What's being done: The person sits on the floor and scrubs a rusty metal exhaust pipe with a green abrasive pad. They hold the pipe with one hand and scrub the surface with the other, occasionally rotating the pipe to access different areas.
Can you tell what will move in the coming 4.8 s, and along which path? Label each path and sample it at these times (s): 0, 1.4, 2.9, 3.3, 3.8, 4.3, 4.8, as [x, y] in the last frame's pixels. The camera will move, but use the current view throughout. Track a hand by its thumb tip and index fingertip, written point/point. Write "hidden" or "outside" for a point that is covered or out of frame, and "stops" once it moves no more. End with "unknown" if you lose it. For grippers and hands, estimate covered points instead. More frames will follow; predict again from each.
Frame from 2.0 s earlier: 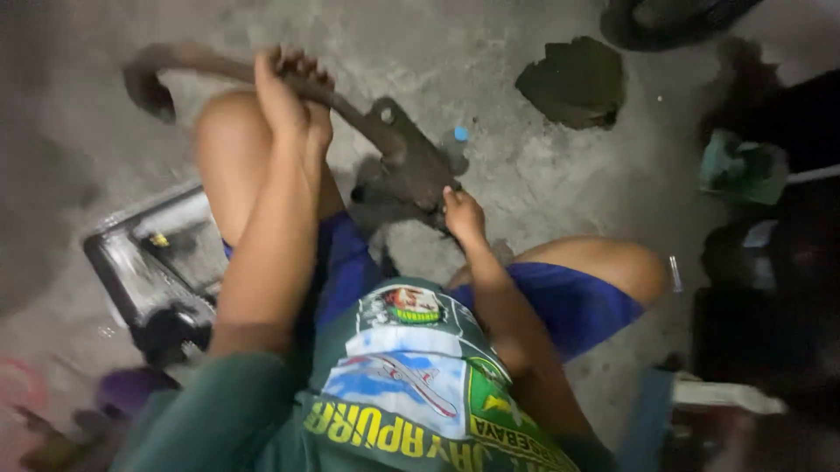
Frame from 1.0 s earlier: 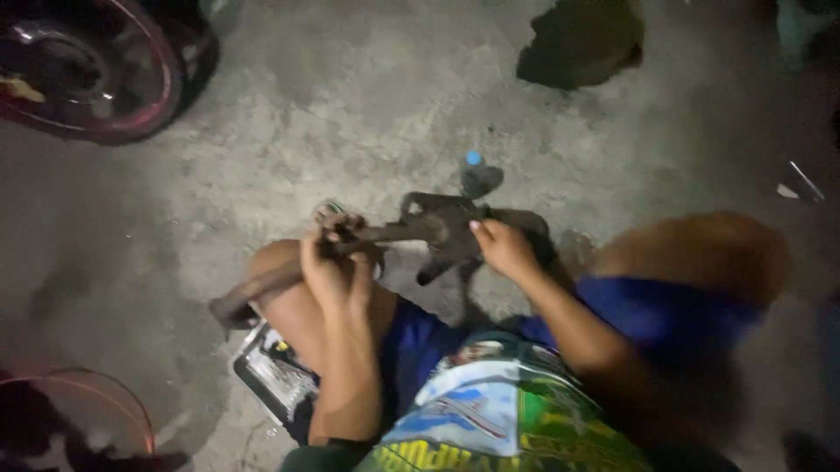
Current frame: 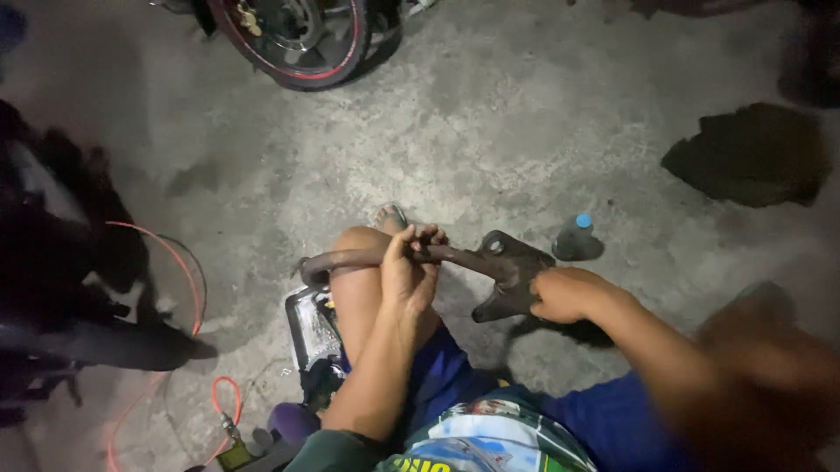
rusty metal exhaust pipe: [504, 270] [517, 278] [514, 279] [515, 281] stops
right hand: [531, 306]/[550, 308] [537, 313]/[553, 318] [540, 302]/[523, 280] [539, 290]/[528, 286] [538, 296]/[531, 286] [550, 301]/[545, 283] [554, 309]/[554, 296]

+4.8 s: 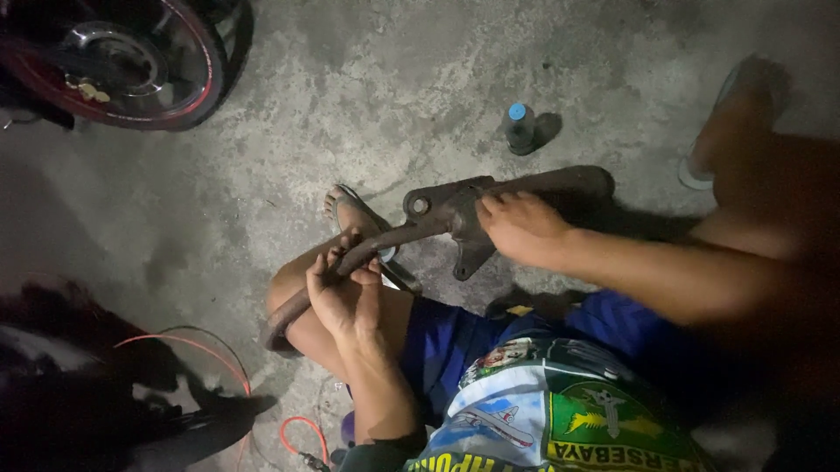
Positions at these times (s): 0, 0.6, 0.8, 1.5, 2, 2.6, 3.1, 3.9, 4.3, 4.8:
rusty metal exhaust pipe: [444, 224] [444, 226] [443, 226] [441, 227] [441, 228] [442, 227] [442, 228] [424, 235] [412, 241] [416, 235]
green abrasive pad: hidden hidden hidden [464, 214] [466, 216] [468, 218] [469, 220] [487, 200] [488, 195] [492, 192]
left hand: [315, 257]/[331, 254] [313, 257]/[329, 254] [314, 259]/[330, 256] [313, 258]/[329, 257] [314, 259]/[328, 258] [313, 259]/[329, 257] [316, 259]/[331, 258] [320, 258]/[331, 262] [324, 259]/[334, 258] [332, 257]/[340, 245]
right hand: [492, 221]/[487, 209] [490, 227]/[477, 213] [489, 226]/[471, 212] [487, 238]/[461, 210] [507, 228]/[473, 195] [493, 236]/[469, 203] [495, 233]/[471, 202] [504, 209]/[487, 194] [507, 204]/[491, 182] [515, 199]/[500, 182]

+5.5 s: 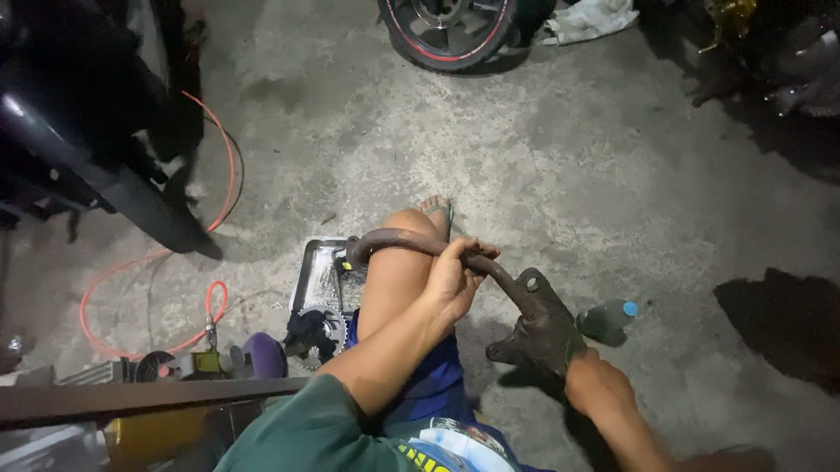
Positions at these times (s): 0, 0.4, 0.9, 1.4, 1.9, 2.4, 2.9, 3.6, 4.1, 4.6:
green abrasive pad: [574, 350] [572, 352] [565, 350] [556, 336] [548, 331] [558, 334] [557, 340] [566, 349] hidden hidden
right hand: [577, 378]/[582, 372] [576, 373]/[580, 366] [568, 366]/[574, 354] [564, 360]/[568, 341] [562, 353]/[564, 330] [569, 357]/[570, 334] [564, 358]/[566, 348] [565, 370]/[566, 368] [570, 379]/[576, 382] [581, 387]/[587, 387]

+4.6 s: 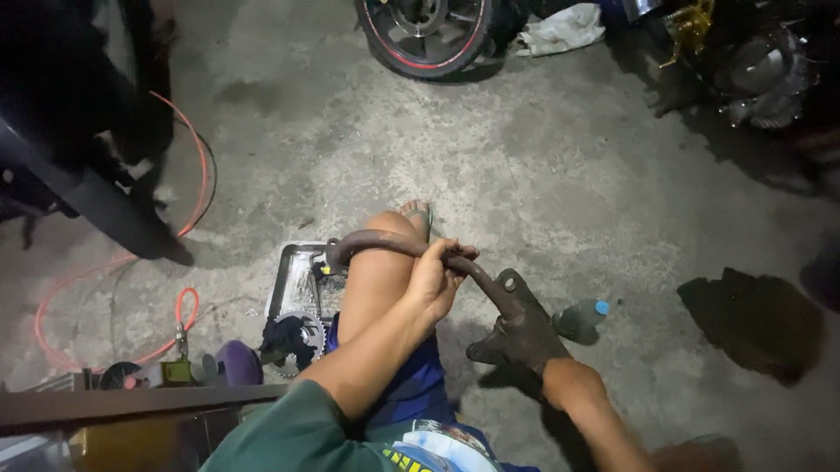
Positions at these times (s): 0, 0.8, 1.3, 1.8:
green abrasive pad: hidden [554, 350] [531, 325] [548, 327]
right hand: [555, 387]/[561, 387] [546, 364]/[551, 359] [539, 350]/[538, 322] [546, 349]/[545, 324]

